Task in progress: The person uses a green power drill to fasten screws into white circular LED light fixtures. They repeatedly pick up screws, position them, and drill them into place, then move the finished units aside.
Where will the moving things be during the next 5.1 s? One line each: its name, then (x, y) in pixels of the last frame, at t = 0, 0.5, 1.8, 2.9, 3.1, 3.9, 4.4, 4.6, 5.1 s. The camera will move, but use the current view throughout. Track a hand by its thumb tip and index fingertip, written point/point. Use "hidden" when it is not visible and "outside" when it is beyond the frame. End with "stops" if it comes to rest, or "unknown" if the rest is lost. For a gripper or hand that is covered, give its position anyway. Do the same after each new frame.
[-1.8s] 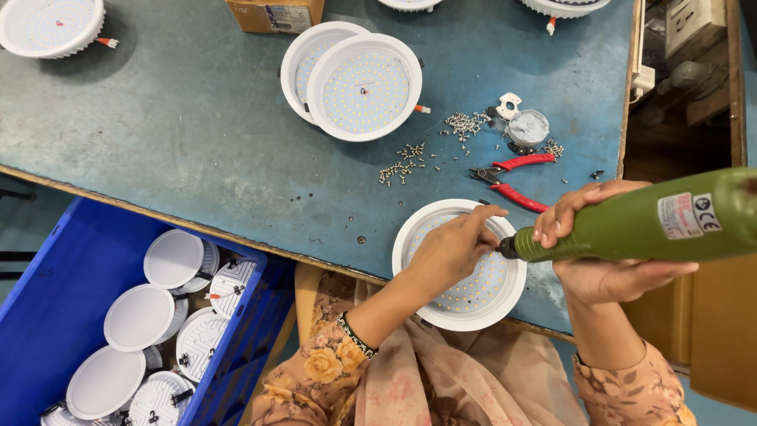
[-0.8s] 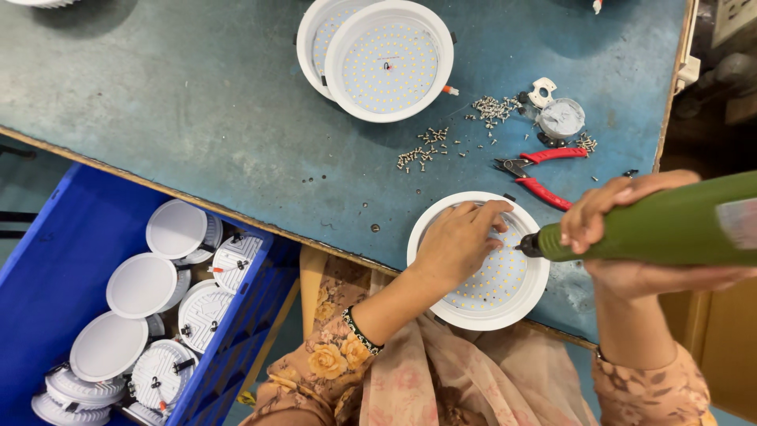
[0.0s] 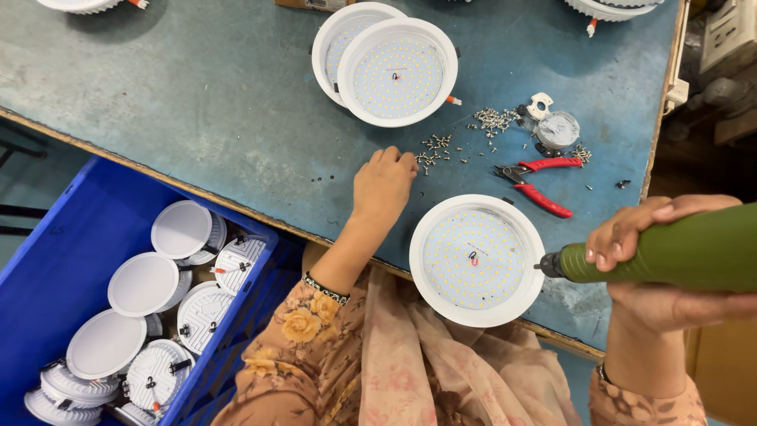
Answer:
green power drill: (662, 252) (643, 245) (619, 266) (622, 311) (616, 315) (625, 303) (652, 289) (657, 292) (662, 285)
small metal screw: hidden hidden (475, 272) (478, 295) stops
left hand: (413, 173)/(412, 170) (426, 209)/(429, 200) (464, 270)/(470, 244) (453, 323)/(471, 282) (441, 300)/(456, 291) (442, 297)/(462, 285) (402, 181)/(406, 158) (397, 170)/(400, 164) (414, 182)/(412, 179)
right hand: outside/(662, 233) outside/(626, 230) outside/(628, 250) (734, 386)/(599, 292) (706, 385)/(599, 286) (736, 372)/(640, 275) outside/(678, 266) outside/(681, 268) outside/(658, 263)

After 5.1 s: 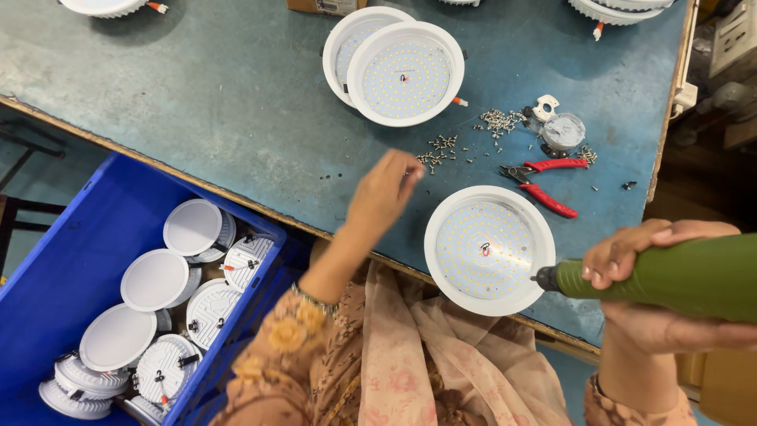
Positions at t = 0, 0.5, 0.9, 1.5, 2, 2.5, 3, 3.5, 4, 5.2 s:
green power drill: (662, 277) (626, 257) (622, 260) (615, 178) (605, 149) (601, 143) (601, 143) (587, 139) (583, 142) (583, 146)
small metal screw: hidden (477, 254) (477, 258) (480, 211) hidden hidden hidden hidden hidden hidden
left hand: (419, 178)/(418, 175) (468, 261)/(470, 230) (468, 260)/(466, 223) (477, 214)/(484, 170) (468, 209)/(477, 177) (472, 206)/(460, 192) (472, 209)/(467, 192) (475, 210)/(468, 199) (472, 214)/(475, 197) (465, 213)/(481, 197)
right hand: outside/(659, 256) outside/(650, 237) outside/(642, 243) (690, 227)/(584, 167) (638, 191)/(554, 147) (638, 187)/(550, 144) (643, 191)/(553, 142) (625, 181)/(537, 144) (619, 188)/(532, 148) (621, 186)/(529, 152)

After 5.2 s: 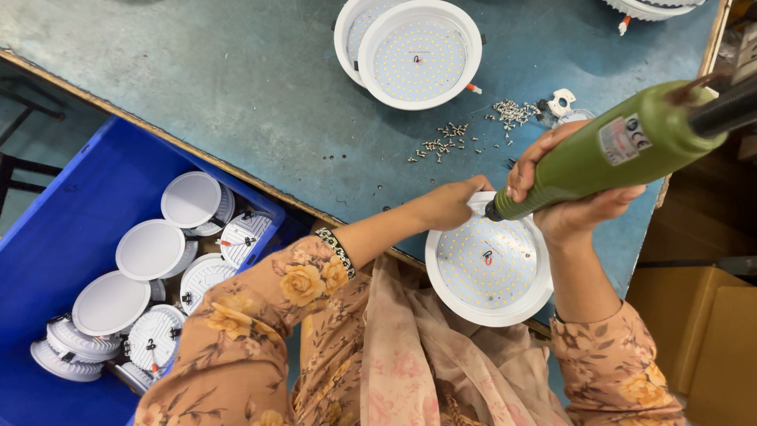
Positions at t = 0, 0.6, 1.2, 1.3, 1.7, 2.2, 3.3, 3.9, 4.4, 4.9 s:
green power drill: (609, 151) (633, 172) (684, 191) (698, 197) (729, 157) (697, 183) stops
white round LED light fixture: (490, 258) (493, 260) (498, 232) (499, 236) (506, 235) (512, 235) (516, 248) (503, 243) stops
left hand: (472, 210)/(491, 195) (473, 214)/(490, 198) (508, 179)/(509, 159) (465, 191)/(449, 171) (469, 195)/(463, 185) (481, 193)/(484, 179) (498, 202)/(506, 180) (479, 200)/(483, 181) stops
right hand: (651, 199)/(551, 153) (713, 222)/(592, 169) outside/(672, 179) outside/(683, 183) (680, 180)/(627, 160) (515, 203)/(513, 190) (523, 217)/(523, 204) (556, 208)/(556, 183) (544, 229)/(547, 220) (498, 209)/(498, 199)

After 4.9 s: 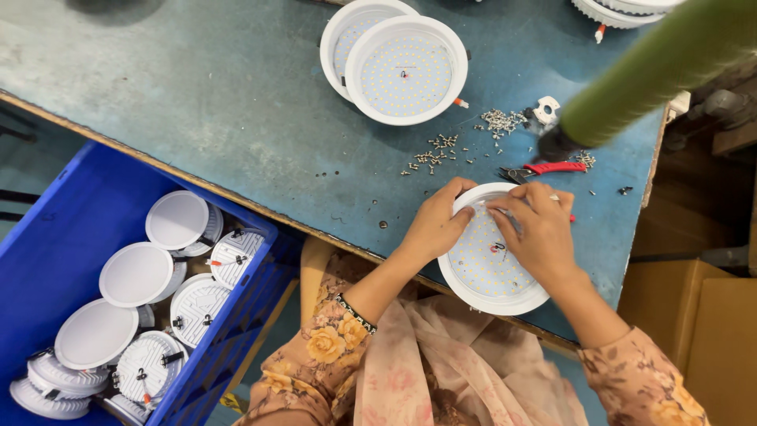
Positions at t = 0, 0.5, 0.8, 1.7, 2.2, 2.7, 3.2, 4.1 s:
green power drill: (648, 73) (648, 73) (648, 73) (580, 96) (616, 164) (602, 166) (594, 166) (591, 168)
right hand: (495, 216)/(495, 207) (483, 218)/(479, 207) (486, 219)/(480, 208) (690, 122)/(623, 95) (713, 213)/(598, 146) (673, 210)/(568, 163) (656, 210)/(559, 167) (641, 206)/(543, 166)

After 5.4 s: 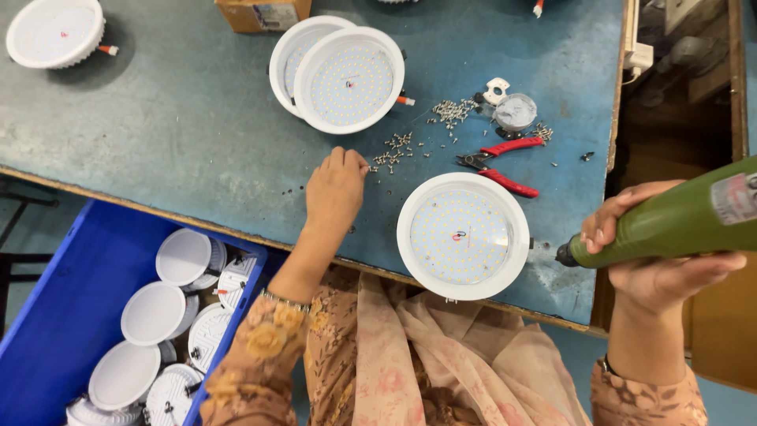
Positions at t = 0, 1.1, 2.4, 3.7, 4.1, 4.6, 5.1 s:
green power drill: (668, 221) (660, 225) (595, 240) (573, 234) (567, 241) (557, 261) (558, 276)
white round LED light fixture: (462, 235) (412, 203) (433, 214) stops
left hand: (370, 169)/(365, 167) (433, 252)/(444, 244) (424, 242)/(431, 230) (440, 255)/(443, 215) (439, 253)/(443, 216) (410, 266)/(415, 254) (410, 259)/(411, 258)
right hand: (742, 276)/(632, 220) (730, 275)/(631, 218) (713, 292)/(572, 234) (650, 280)/(527, 228) (640, 289)/(523, 234) (608, 301)/(528, 241) (632, 318)/(543, 259)

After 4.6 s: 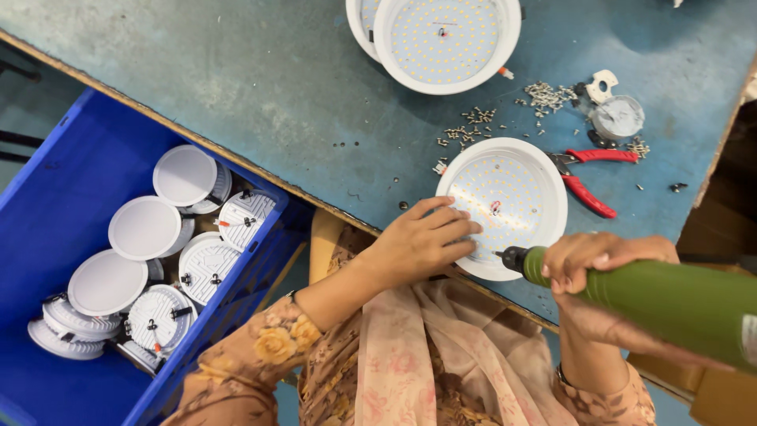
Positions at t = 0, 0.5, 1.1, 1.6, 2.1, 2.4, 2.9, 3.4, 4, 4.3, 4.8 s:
green power drill: (645, 296) (633, 308) (629, 282) (711, 227) (707, 234) (693, 235) (685, 263) (668, 173) (622, 212) (616, 210) (603, 212)
white round LED light fixture: (500, 208) (502, 207) (500, 202) (521, 221) (516, 217) (516, 217) (519, 216) (518, 219) (516, 223) stops
left hand: (460, 256)/(470, 246) (461, 248)/(462, 248) (466, 267)/(472, 239) (478, 184)/(476, 164) (471, 184)/(478, 156) (474, 185)/(482, 155) (479, 186)/(489, 154) (477, 187)/(484, 155) (481, 181)/(486, 155) (481, 181)/(486, 155) (479, 174)/(484, 156)
right hand: (704, 358)/(610, 263) (718, 378)/(620, 285) (713, 327)/(624, 263) outside/(703, 215) outside/(702, 226) outside/(690, 225) outside/(683, 240) outside/(658, 164) (739, 277)/(590, 203) (736, 275)/(584, 205) (658, 258)/(537, 197)

